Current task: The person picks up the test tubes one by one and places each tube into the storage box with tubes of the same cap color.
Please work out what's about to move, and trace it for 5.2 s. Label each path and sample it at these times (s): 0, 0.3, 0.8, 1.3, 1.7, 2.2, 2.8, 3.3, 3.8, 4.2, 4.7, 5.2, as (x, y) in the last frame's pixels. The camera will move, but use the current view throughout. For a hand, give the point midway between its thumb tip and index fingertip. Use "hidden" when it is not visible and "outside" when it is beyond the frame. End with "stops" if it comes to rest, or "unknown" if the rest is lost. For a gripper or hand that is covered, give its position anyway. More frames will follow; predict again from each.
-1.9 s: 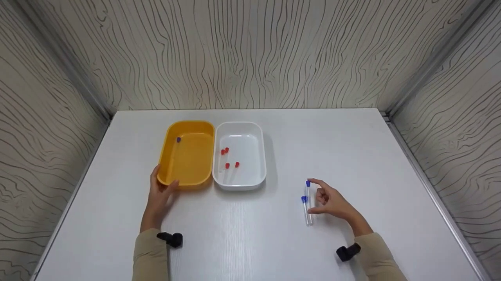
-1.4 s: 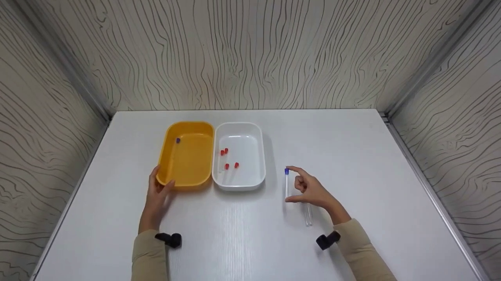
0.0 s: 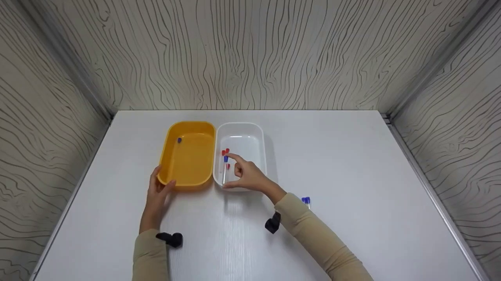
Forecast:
blue-capped test tube: (225, 171) (218, 167) (211, 166) (207, 166) (208, 167) (175, 172) stops
right hand: (230, 178) (224, 173) (215, 172) (212, 171) (213, 173) (214, 175) (217, 179) (232, 185) (251, 191) (270, 195) (289, 204) (305, 207)

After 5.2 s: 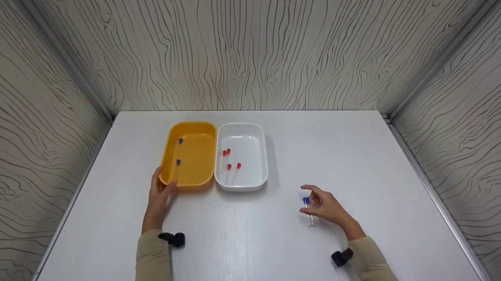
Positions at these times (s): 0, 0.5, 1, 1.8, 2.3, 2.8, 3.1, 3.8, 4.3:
blue-capped test tube: (311, 213) (311, 213) (311, 213) (312, 211) (312, 207) (308, 198) (301, 190) (278, 182) (254, 179)
right hand: (306, 207) (316, 214) (316, 217) (316, 217) (317, 213) (313, 204) (306, 197) (283, 188) (259, 185)

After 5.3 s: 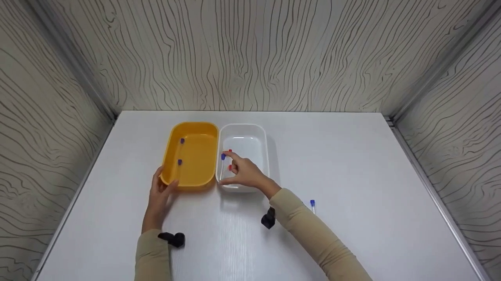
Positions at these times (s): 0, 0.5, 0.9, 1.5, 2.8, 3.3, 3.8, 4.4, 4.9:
blue-capped test tube: (222, 169) (213, 168) (213, 167) (182, 175) stops
right hand: (227, 175) (217, 174) (216, 173) (217, 173) (225, 177) (234, 180) (243, 183) (259, 185) (275, 189)

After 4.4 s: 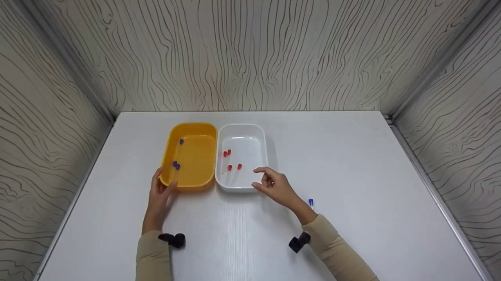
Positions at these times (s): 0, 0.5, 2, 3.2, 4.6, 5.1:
blue-capped test tube: (312, 208) (312, 208) (312, 208) (313, 214) (306, 207) (290, 196)
right hand: (258, 185) (275, 189) (313, 207) (316, 222) (308, 212) (293, 202)

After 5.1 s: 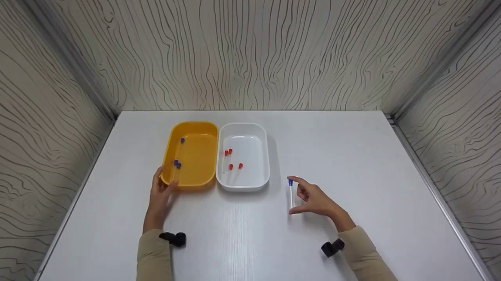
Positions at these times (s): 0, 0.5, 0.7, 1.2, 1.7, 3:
blue-capped test tube: (291, 196) (275, 187) (267, 185) (252, 185) (235, 180) (212, 167)
right hand: (295, 201) (278, 192) (270, 191) (255, 191) (238, 186) (216, 172)

